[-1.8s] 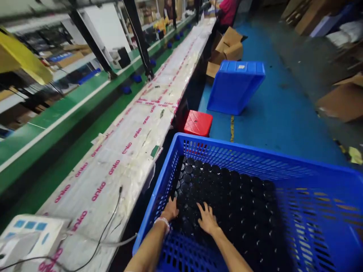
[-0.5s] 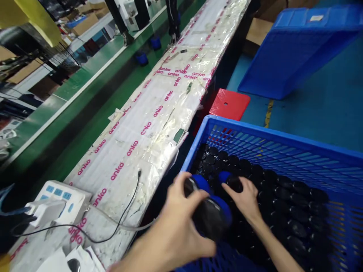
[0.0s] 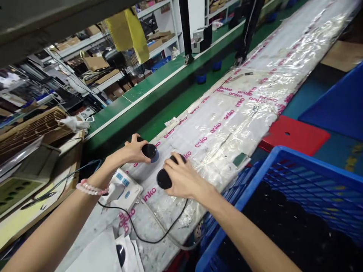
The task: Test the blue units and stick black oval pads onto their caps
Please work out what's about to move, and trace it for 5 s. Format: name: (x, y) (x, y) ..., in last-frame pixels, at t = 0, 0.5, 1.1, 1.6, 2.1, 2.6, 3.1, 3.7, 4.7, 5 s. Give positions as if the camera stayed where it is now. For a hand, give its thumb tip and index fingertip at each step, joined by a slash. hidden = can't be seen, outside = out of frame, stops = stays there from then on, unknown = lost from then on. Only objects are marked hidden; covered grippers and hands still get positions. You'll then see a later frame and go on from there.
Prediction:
pair of blue units with black caps: (146, 148) (140, 164) stops
pair of blue units with black caps: (170, 171) (154, 173) stops
pair of blue units with black caps: hidden hidden (247, 214) (239, 218) (281, 251) (159, 142) (153, 153) stops
pair of blue units with black caps: hidden hidden (278, 245) (262, 246) (356, 253) (202, 158) (175, 161) stops
pair of blue units with black caps: hidden hidden hidden hidden hidden hidden hidden (262, 220) (317, 254) (192, 205)
pair of blue units with black caps: hidden hidden hidden hidden hidden hidden hidden (279, 231) outside (218, 163)
left hand: (150, 162)/(149, 148) (184, 178)/(188, 162) (254, 224)/(250, 210) (250, 232)/(250, 221) outside/(291, 253) (173, 151)/(162, 143) (163, 140)/(157, 141) (279, 232)/(272, 219) outside/(318, 245) (199, 230)/(200, 199)
right hand: (168, 187)/(165, 172) (275, 198)/(273, 184) (268, 247)/(268, 231) (258, 248)/(258, 235) (342, 248)/outside (201, 163)/(210, 144) (186, 157)/(188, 146) (269, 229)/(273, 214) outside (214, 165)/(224, 148)

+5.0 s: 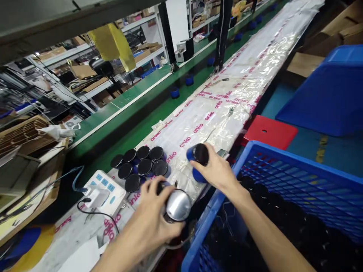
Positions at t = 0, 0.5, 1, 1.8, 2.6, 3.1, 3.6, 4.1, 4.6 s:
pair of blue units with black caps: (173, 200) (153, 192) (151, 196) stops
pair of blue units with black caps: (199, 160) (174, 158) stops
pair of blue units with black caps: hidden hidden hidden (218, 228) (153, 135) (157, 142) stops
pair of blue units with black caps: hidden hidden hidden (253, 243) (196, 148) (189, 151) stops
pair of blue units with black caps: hidden hidden hidden hidden hidden hidden hidden (244, 205) (241, 216)
pair of blue units with black caps: hidden hidden hidden hidden hidden hidden hidden (271, 238) (255, 241)
left hand: (178, 222)/(179, 193) (167, 194)/(150, 184) (263, 264)/(260, 252) (236, 238)/(236, 227) (155, 139)/(163, 125) (182, 132)/(184, 117) (266, 202)/(262, 188) (254, 217)/(249, 201) (248, 227)/(243, 212)
right hand: (193, 161)/(202, 145) (219, 159)/(215, 150) (233, 253)/(232, 240) (249, 243)/(247, 229) (193, 149)/(200, 133) (274, 158)/(277, 150) (279, 232)/(295, 228) (261, 244)/(266, 230) (246, 241)/(250, 231)

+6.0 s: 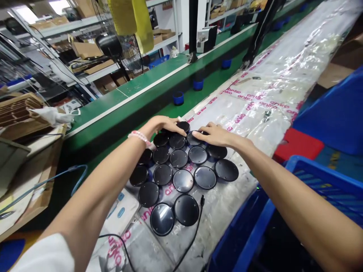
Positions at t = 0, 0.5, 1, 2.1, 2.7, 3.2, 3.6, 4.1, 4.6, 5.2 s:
pair of blue units with black caps: hidden (180, 129) (191, 134) hidden hidden hidden hidden hidden hidden hidden
pair of blue units with black caps: hidden hidden hidden (272, 263) (302, 271) (174, 183) (148, 177) (152, 181) stops
pair of blue units with black caps: hidden hidden hidden (296, 267) outside (231, 165) (160, 149) (169, 160) stops
right hand: (193, 131)/(197, 132) (238, 126)/(235, 118) unknown

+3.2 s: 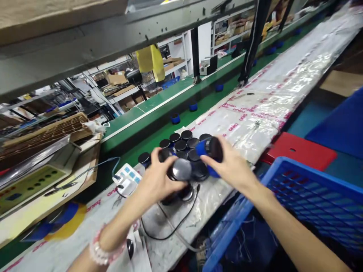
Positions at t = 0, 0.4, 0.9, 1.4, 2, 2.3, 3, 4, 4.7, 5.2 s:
pair of blue units with black caps: (174, 164) (159, 165) (161, 168) (161, 168) (161, 168) (161, 168) (161, 168) (161, 168) (161, 168) hidden
pair of blue units with black caps: (209, 153) (167, 147) (173, 154) (173, 154) (173, 154) (173, 154) (173, 154) (173, 154) (173, 154) hidden
pair of blue units with black caps: hidden hidden hidden hidden (253, 267) outside (254, 263) (177, 130) (240, 149) hidden
pair of blue units with black caps: hidden hidden hidden hidden outside outside outside (194, 153) (243, 157) hidden
left hand: (187, 188)/(181, 162) (162, 180)/(166, 158) (156, 155)/(150, 142) outside outside outside outside/(265, 267) (179, 144)/(180, 128) (286, 170)/(303, 155) outside/(240, 266)
right hand: (205, 155)/(214, 136) (162, 144)/(172, 142) (185, 149)/(183, 142) outside outside outside/(277, 269) outside (193, 171)/(190, 150) (324, 236)/(321, 227) outside

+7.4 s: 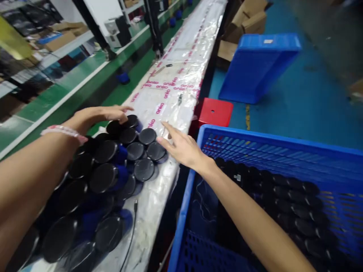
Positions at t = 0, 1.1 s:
left hand: (138, 106)/(135, 98) (241, 169)/(226, 159)
right hand: (166, 136)/(168, 124) (281, 191)/(294, 186)

